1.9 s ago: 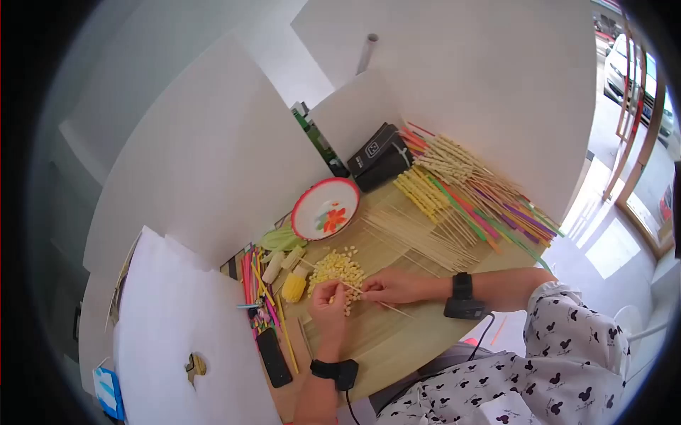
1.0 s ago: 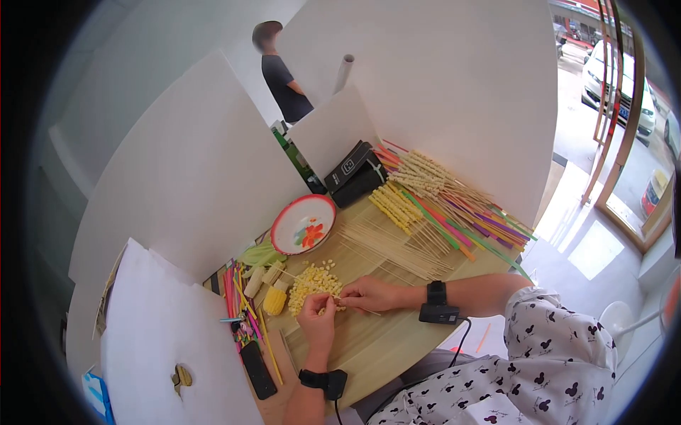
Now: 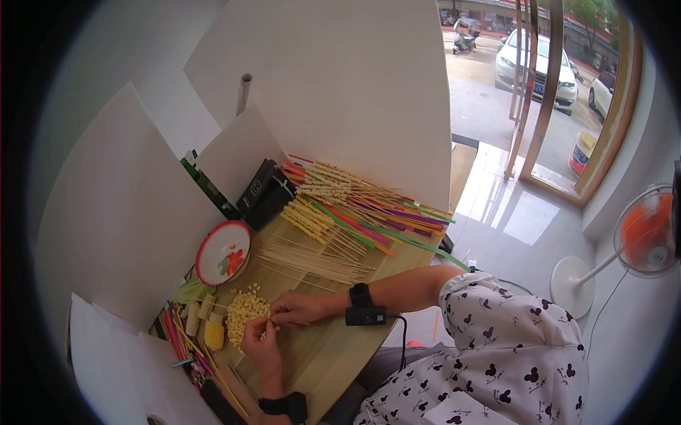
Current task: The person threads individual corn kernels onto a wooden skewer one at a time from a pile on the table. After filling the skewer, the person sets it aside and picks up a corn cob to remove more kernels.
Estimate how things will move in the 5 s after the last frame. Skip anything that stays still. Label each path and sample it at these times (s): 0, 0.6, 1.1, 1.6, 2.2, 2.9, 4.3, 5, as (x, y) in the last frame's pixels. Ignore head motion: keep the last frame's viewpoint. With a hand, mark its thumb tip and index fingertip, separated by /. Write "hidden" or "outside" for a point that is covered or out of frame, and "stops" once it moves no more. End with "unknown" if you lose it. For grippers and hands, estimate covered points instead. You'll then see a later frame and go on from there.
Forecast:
wooden skewer: (264, 318) (259, 309) (249, 316) (240, 317) (238, 324) (256, 318) (260, 330) (258, 332)
left hand: (269, 323)/(267, 321) (243, 319)/(240, 316) (235, 332)/(232, 327) (260, 325)/(261, 322) (245, 324)/(247, 325) (249, 331)/(246, 328) (211, 331)/(212, 326) (201, 334)/(202, 327)
right hand: (276, 326)/(283, 325) (271, 314)/(276, 319) (267, 322)/(272, 327) (264, 327)/(270, 333) (270, 333)/(276, 338) (270, 325)/(275, 327) (274, 332)/(285, 335) (275, 334)/(285, 337)

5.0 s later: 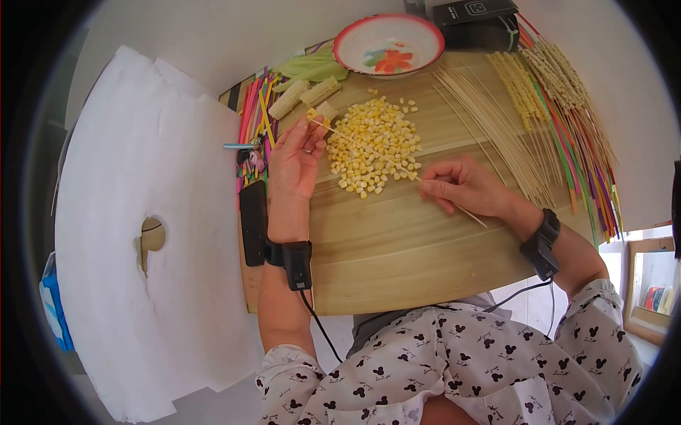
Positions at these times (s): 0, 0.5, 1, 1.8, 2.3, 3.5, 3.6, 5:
wooden skewer: (400, 168) (402, 167) (403, 166) (406, 162) (409, 153) (412, 157) (410, 156) (401, 168)
yellow corn kernel: (311, 117) (312, 116) (312, 115) (331, 120) (407, 150) hidden hidden hidden
left hand: (301, 124)/(306, 115) (302, 124)/(305, 114) (304, 122)/(308, 114) (322, 124)/(330, 117) (396, 154)/(399, 145) (365, 147)/(362, 143) (360, 143)/(358, 139) (300, 125)/(305, 118)
right hand: (424, 187)/(432, 199) (425, 186)/(432, 198) (426, 186)/(433, 197) (428, 180)/(434, 193) (430, 172)/(430, 186) (428, 173)/(431, 185) (428, 175)/(434, 188) (426, 187)/(429, 197)

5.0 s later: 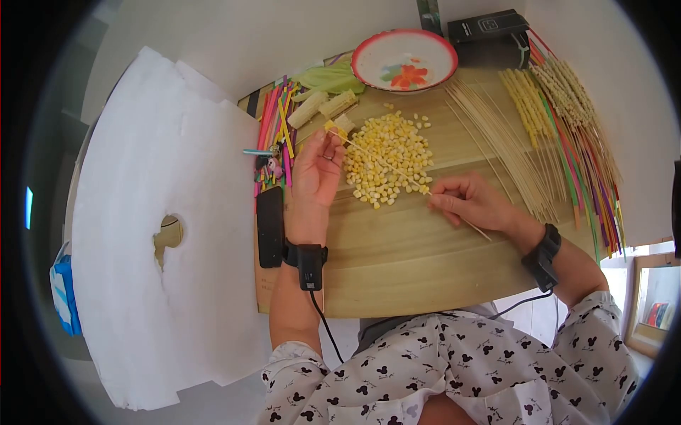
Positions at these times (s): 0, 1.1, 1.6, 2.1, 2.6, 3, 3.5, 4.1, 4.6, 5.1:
wooden skewer: (411, 182) (412, 181) (413, 182) (419, 173) (422, 172) (437, 157) (435, 164) (427, 173) (415, 183) (411, 183)
yellow corn kernel: (328, 127) (330, 128) (335, 128) (396, 153) (426, 176) hidden hidden hidden hidden hidden
left hand: (318, 136)/(323, 130) (317, 137)/(326, 128) (325, 137)/(334, 128) (384, 155)/(389, 153) (417, 176)/(418, 173) (389, 157)/(389, 151) (394, 175)/(395, 164) (376, 153)/(373, 150) (334, 139)/(334, 129) (330, 137)/(331, 124)
right hand: (434, 201)/(436, 211) (434, 201)/(441, 212) (435, 200)/(442, 212) (439, 193)/(444, 206) (440, 191)/(437, 201) (447, 173)/(446, 184) (444, 177)/(448, 191) (439, 189)/(443, 202) (433, 202)/(438, 214) (433, 201)/(435, 211)

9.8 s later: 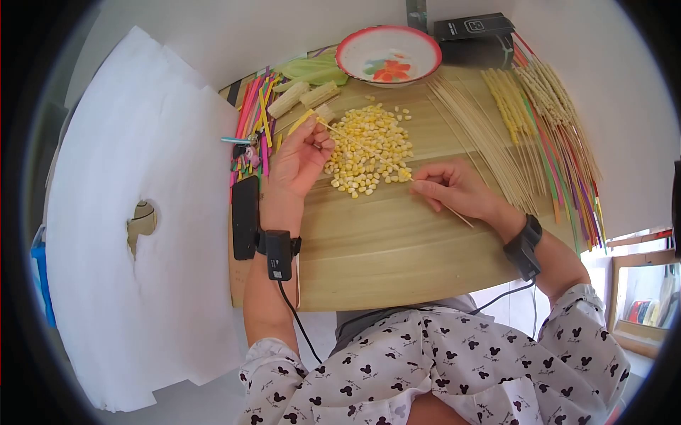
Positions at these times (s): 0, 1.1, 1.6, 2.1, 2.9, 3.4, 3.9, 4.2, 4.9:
wooden skewer: (393, 169) (401, 161) (413, 152) (410, 155) (393, 168) (392, 170) (393, 170) (393, 170) (401, 158)
yellow corn kernel: (317, 119) (405, 165) hidden hidden hidden hidden hidden hidden hidden
yellow corn kernel: hidden hidden hidden hidden (314, 118) (312, 118) (313, 117) (315, 117) (384, 144)
left hand: (310, 120)/(314, 121) (396, 162)/(399, 159) (388, 172)/(388, 167) (386, 186)/(389, 177) (312, 124)/(309, 116) (310, 123)/(305, 114) (311, 124)/(307, 116) (314, 125)/(310, 117) (377, 150)/(376, 140)
right hand: (415, 186)/(420, 198) (418, 181)/(418, 191) (423, 167)/(419, 178) (421, 170)/(418, 179) (414, 188)/(421, 200) (413, 189)/(421, 201) (413, 190)/(421, 202) (413, 190)/(421, 203) (418, 178)/(419, 191)

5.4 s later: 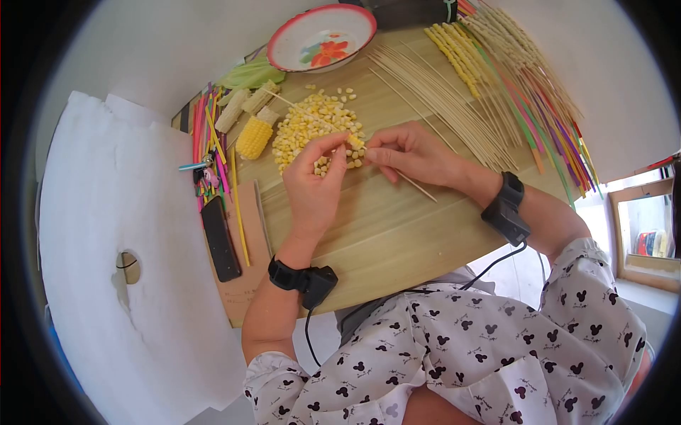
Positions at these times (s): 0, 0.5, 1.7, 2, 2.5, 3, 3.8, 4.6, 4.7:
wooden skewer: (351, 139) (361, 130) (340, 158) (340, 159) (340, 159) (341, 159) (341, 155) (354, 145) (354, 146)
yellow corn kernel: hidden hidden (251, 126) (250, 126) (249, 126) (250, 126) (274, 126) (345, 139) (345, 140)
left hand: (344, 149)/(343, 135) (345, 170)/(344, 162) (251, 131)/(245, 122) (250, 132)/(244, 122) (249, 134)/(244, 125) (251, 135)/(247, 126) (271, 135)/(268, 123) (339, 150)/(341, 135) (339, 150)/(341, 136)
right hand: (370, 154)/(372, 168) (372, 143)/(371, 155) (367, 172)/(379, 183) (367, 173)/(378, 183) (367, 173)/(373, 183) (367, 174)/(375, 183) (368, 171)/(382, 183) (369, 160)/(373, 172) (369, 161)/(373, 172)

